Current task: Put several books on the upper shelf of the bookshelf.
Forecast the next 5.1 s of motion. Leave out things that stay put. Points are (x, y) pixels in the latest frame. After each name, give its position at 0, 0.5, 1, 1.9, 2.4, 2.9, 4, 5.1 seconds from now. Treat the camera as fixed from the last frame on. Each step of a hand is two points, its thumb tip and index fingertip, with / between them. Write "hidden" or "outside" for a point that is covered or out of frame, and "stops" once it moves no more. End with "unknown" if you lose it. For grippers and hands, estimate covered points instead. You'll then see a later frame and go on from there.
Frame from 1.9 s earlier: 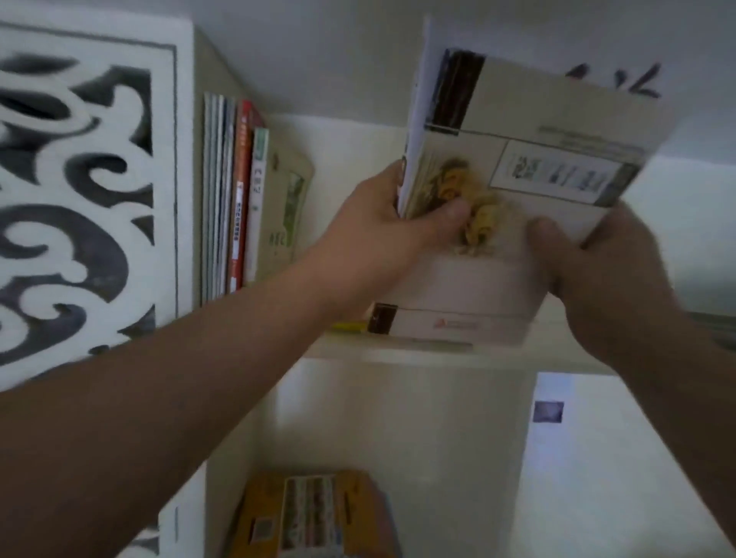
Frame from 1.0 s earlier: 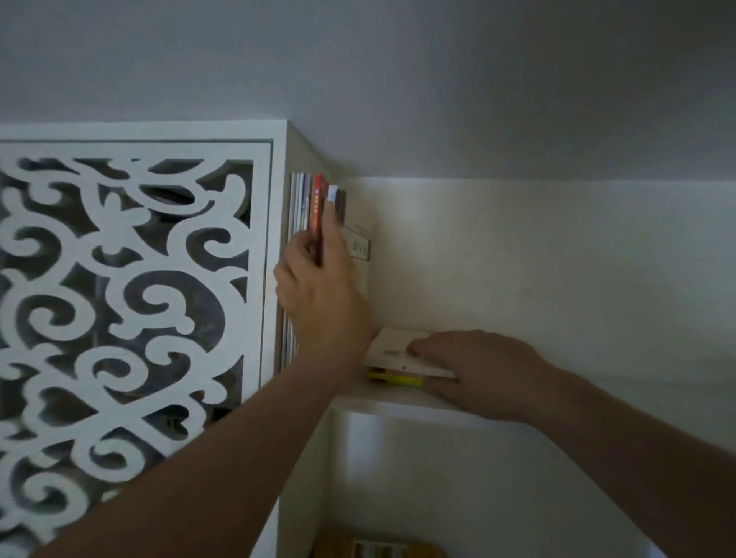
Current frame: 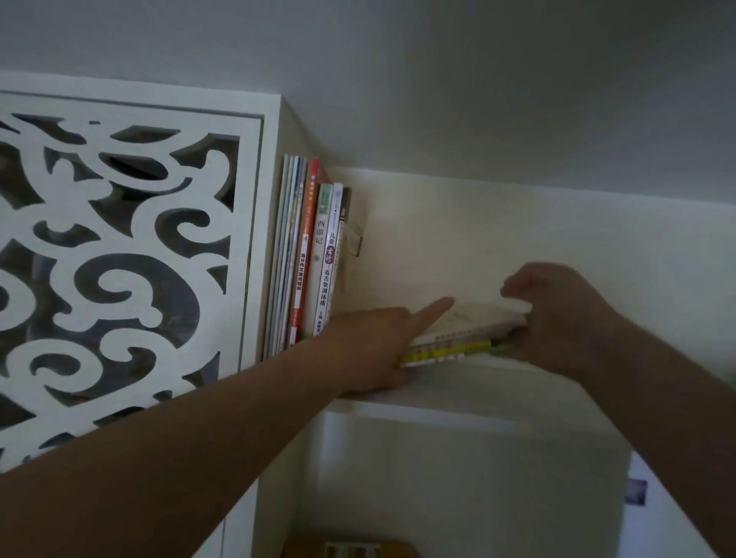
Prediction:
stack of thin cream, pink and yellow books: (460, 339) (365, 262) (355, 301) (352, 331) stops
set of small blue and orange idiom books: (351, 548) (351, 548) (351, 548) outside outside (398, 538) outside outside
left hand: (415, 375)/(453, 293) (388, 347)/(375, 246) (360, 329)/(364, 251) outside outside outside/(368, 534) (343, 554)/(348, 534) outside/(383, 542)
right hand: (503, 285)/(504, 289) (352, 281)/(359, 262) (331, 316)/(352, 273) outside outside outside/(415, 549) outside outside/(417, 545)

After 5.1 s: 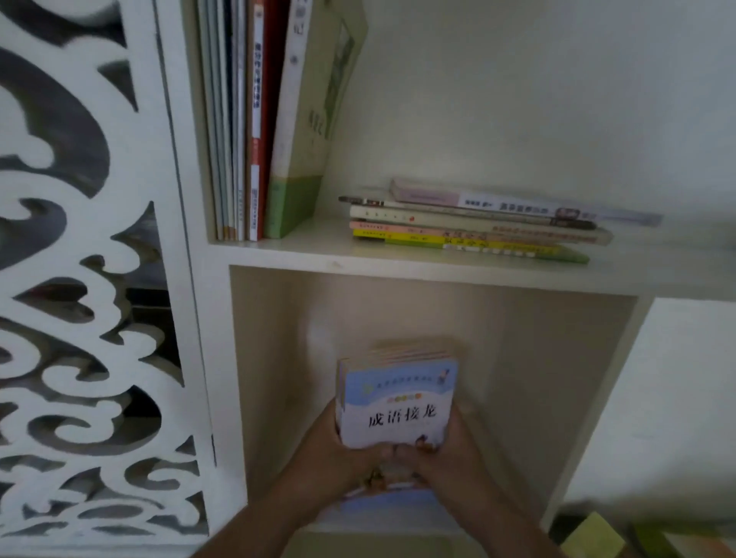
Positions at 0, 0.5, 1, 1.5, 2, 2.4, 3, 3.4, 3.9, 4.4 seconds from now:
beige and lavender pair of books: (506, 207) (506, 207) (506, 207) (506, 207) (506, 207) (506, 207) (506, 207) (425, 199) (420, 196) hidden
stack of thin cream, pink and yellow books: (466, 235) (466, 235) (466, 235) (466, 235) (466, 235) (466, 235) (466, 235) (466, 235) (457, 220) (416, 214)
set of small blue and orange idiom books: (394, 420) (584, 323) outside outside (727, 151) outside (663, 133) (566, 123) (644, 142) (645, 141)
cream-green book with red book and magazines: (293, 121) (293, 121) (293, 121) (293, 121) (399, 182) (325, 135) outside stops

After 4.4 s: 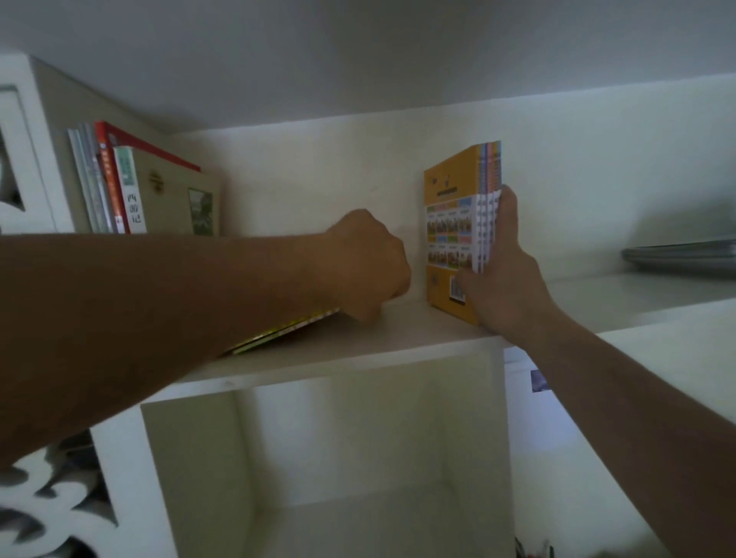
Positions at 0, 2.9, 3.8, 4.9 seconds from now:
beige and lavender pair of books: hidden (202, 304) (180, 275) (180, 275)
stack of thin cream, pink and yellow books: (282, 330) (243, 283) (254, 259) (234, 268)
set of small blue and orange idiom books: (463, 228) (319, 260) (322, 243) (278, 239)
left hand: (375, 301)/(373, 290) (203, 244)/(247, 170) (160, 273)/(124, 137) (286, 488)/(305, 389)
right hand: (463, 272)/(510, 186) (229, 315)/(261, 222) (244, 334)/(254, 244) (347, 424)/(351, 356)

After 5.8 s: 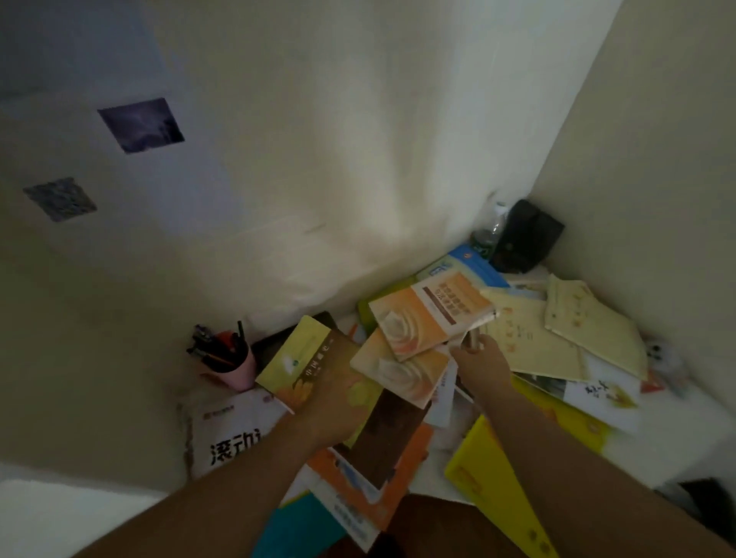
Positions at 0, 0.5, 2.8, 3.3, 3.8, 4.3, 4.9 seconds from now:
left hand: (365, 404)/(365, 375) (402, 365)/(375, 345) unknown
right hand: (450, 346)/(464, 346) (445, 325)/(459, 319) unknown

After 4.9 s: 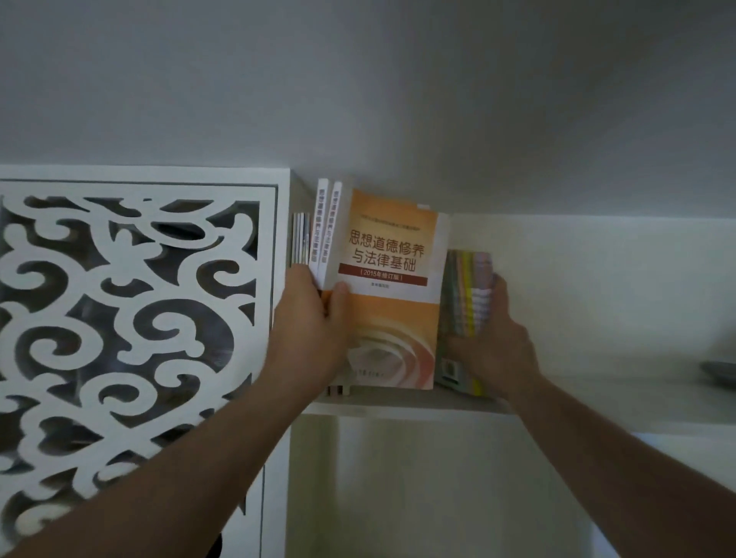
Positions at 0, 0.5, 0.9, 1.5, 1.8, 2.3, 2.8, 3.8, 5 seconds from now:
stack of thin cream, pink and yellow books: (461, 316) (389, 307) (380, 317) (364, 336) stops
set of small blue and orange idiom books: (482, 305) (408, 296) (398, 306) (385, 330) stops
pair of orange and white textbooks: (379, 288) (362, 280) (361, 312) (358, 306) stops
left hand: (339, 279)/(328, 277) (376, 318)/(352, 273) (366, 332)/(352, 270) (377, 431)/(370, 379) outside outside outside outside outside
right hand: (441, 332)/(494, 275) (380, 342)/(419, 273) (372, 323)/(407, 269) (420, 427)/(420, 373) outside outside outside outside outside

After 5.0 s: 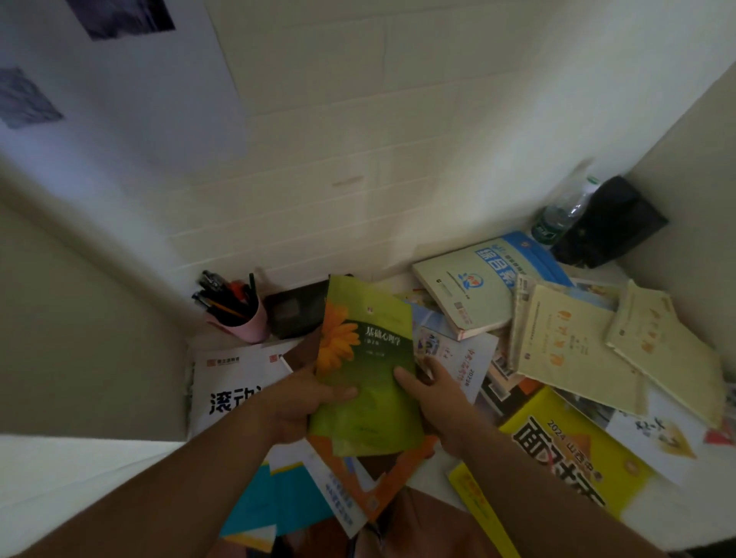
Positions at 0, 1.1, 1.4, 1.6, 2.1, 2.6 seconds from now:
olive-yellow history book: (328, 431) (366, 279) (360, 287) (326, 275) hidden hidden
green psychology book with orange flower: (368, 366) (371, 348) (355, 386) (333, 406) hidden hidden
left hand: (357, 393)/(363, 370) (356, 353)/(337, 323) (336, 372)/(320, 335) (300, 447)/(260, 354) unknown
right hand: (394, 368)/(406, 359) (379, 352)/(393, 325) (359, 378)/(383, 346) (327, 405)/(381, 360) unknown

